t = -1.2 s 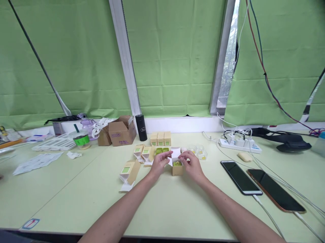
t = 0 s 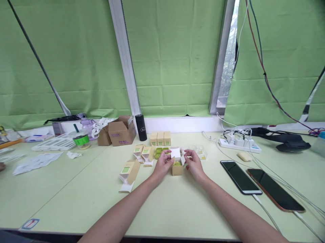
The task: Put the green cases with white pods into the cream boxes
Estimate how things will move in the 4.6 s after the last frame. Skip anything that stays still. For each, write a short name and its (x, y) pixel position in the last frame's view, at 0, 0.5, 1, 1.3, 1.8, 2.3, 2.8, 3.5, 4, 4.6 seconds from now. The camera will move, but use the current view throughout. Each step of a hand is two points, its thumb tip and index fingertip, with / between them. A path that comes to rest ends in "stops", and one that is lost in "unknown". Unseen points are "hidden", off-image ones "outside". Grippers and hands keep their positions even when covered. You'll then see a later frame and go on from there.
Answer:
right hand: (184, 156)/(185, 152) (185, 158)/(184, 152) (180, 158)/(182, 154) (179, 160)/(181, 154) (179, 161)/(180, 155) (179, 160)/(180, 155) (180, 160)/(179, 156) (181, 164)/(179, 163) (182, 168)/(179, 166) (184, 164)/(180, 157)

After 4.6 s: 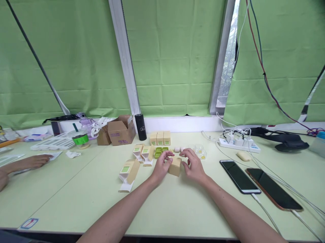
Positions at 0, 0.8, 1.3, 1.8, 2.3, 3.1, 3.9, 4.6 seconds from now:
cream cardboard box: (175, 166) (176, 163) (175, 163) (177, 163) (178, 138) (173, 137) stops
left hand: (173, 158)/(173, 155) (168, 156)/(168, 154) (169, 159)/(171, 151) (172, 164)/(181, 154) (176, 139)/(180, 132) (183, 148)/(180, 141) (184, 145)/(178, 134) (180, 149)/(181, 150)
right hand: (184, 164)/(180, 157) (186, 166)/(184, 164) (187, 167)/(184, 168) stops

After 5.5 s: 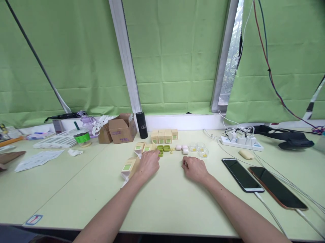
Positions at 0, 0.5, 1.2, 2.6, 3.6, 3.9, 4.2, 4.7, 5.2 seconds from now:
green case: (160, 153) (161, 154) (165, 156) (177, 157) (176, 156) (176, 157) (177, 156) (177, 156) (175, 159)
left hand: (156, 158)/(159, 159) (152, 160)/(157, 160) (158, 160)/(163, 161) (170, 160)/(174, 153) (173, 159)/(172, 156) (172, 158)/(173, 158) (170, 158)/(173, 158) (172, 160)/(173, 155) (174, 163)/(177, 154)
right hand: (186, 166)/(185, 166) (186, 165)/(185, 166) (184, 165)/(184, 164) (181, 162)/(180, 150) (181, 162)/(179, 151) (180, 163)/(178, 152) (180, 161)/(178, 151) (179, 159)/(178, 152) (179, 157)/(177, 153)

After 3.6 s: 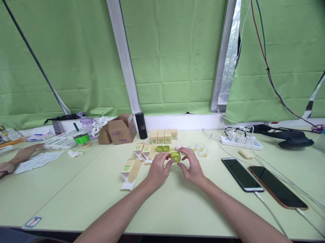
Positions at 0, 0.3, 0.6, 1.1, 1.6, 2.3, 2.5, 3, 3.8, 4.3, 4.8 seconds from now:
green case: (175, 157) (175, 157) (176, 156) (177, 156) (174, 159) (166, 150) (167, 150) (169, 151) (172, 155) stops
small pronged insert: hidden hidden hidden hidden hidden hidden hidden (177, 161) (183, 153) (182, 152) (181, 157)
left hand: (172, 159)/(171, 157) (172, 159)/(172, 159) (170, 158)/(173, 159) (171, 160)/(172, 155) (173, 164)/(176, 154) (167, 154)/(163, 145) (167, 155)/(164, 145) (169, 156)/(167, 146) (173, 159)/(171, 150) stops
right hand: (180, 162)/(178, 151) (179, 163)/(177, 153) (179, 162)/(178, 151) (179, 159)/(178, 152) (178, 157)/(177, 154) (175, 162)/(169, 156) (175, 160)/(170, 157) (181, 160)/(178, 160) (186, 150)/(185, 156) (185, 151)/(184, 151) (182, 155)/(181, 153)

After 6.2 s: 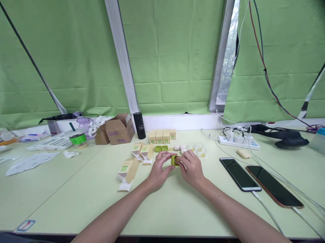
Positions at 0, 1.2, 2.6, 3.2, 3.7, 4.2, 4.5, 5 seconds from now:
left hand: (173, 166)/(176, 155) (173, 163)/(172, 152) (170, 159)/(170, 163) (170, 158)/(169, 164) (170, 158)/(169, 163) (163, 154)/(163, 160) (165, 156)/(166, 155) (173, 163)/(172, 152)
right hand: (180, 160)/(175, 161) (179, 164)/(173, 152) (178, 164)/(174, 155) (178, 164)/(174, 154) (179, 163)/(175, 154) (181, 161)/(178, 150) (181, 162)/(177, 150) (179, 163)/(174, 159)

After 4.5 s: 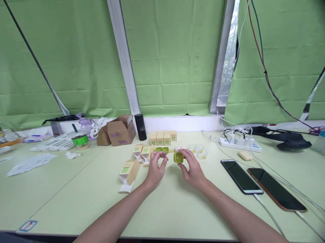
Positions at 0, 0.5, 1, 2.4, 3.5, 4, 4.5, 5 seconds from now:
green case: (178, 157) (176, 159) (176, 159) (175, 158) (175, 163) (168, 157) stops
left hand: (166, 158)/(167, 156) (174, 165)/(173, 153) (173, 164)/(174, 155) (173, 165)/(172, 152) (172, 166)/(177, 158) (170, 162)/(167, 152) stops
right hand: (182, 163)/(178, 151) (180, 165)/(175, 161) (180, 164)/(173, 160) (179, 164)/(175, 159) (180, 159)/(180, 162) (187, 156)/(185, 151) (185, 152)/(184, 150) (183, 151)/(181, 152)

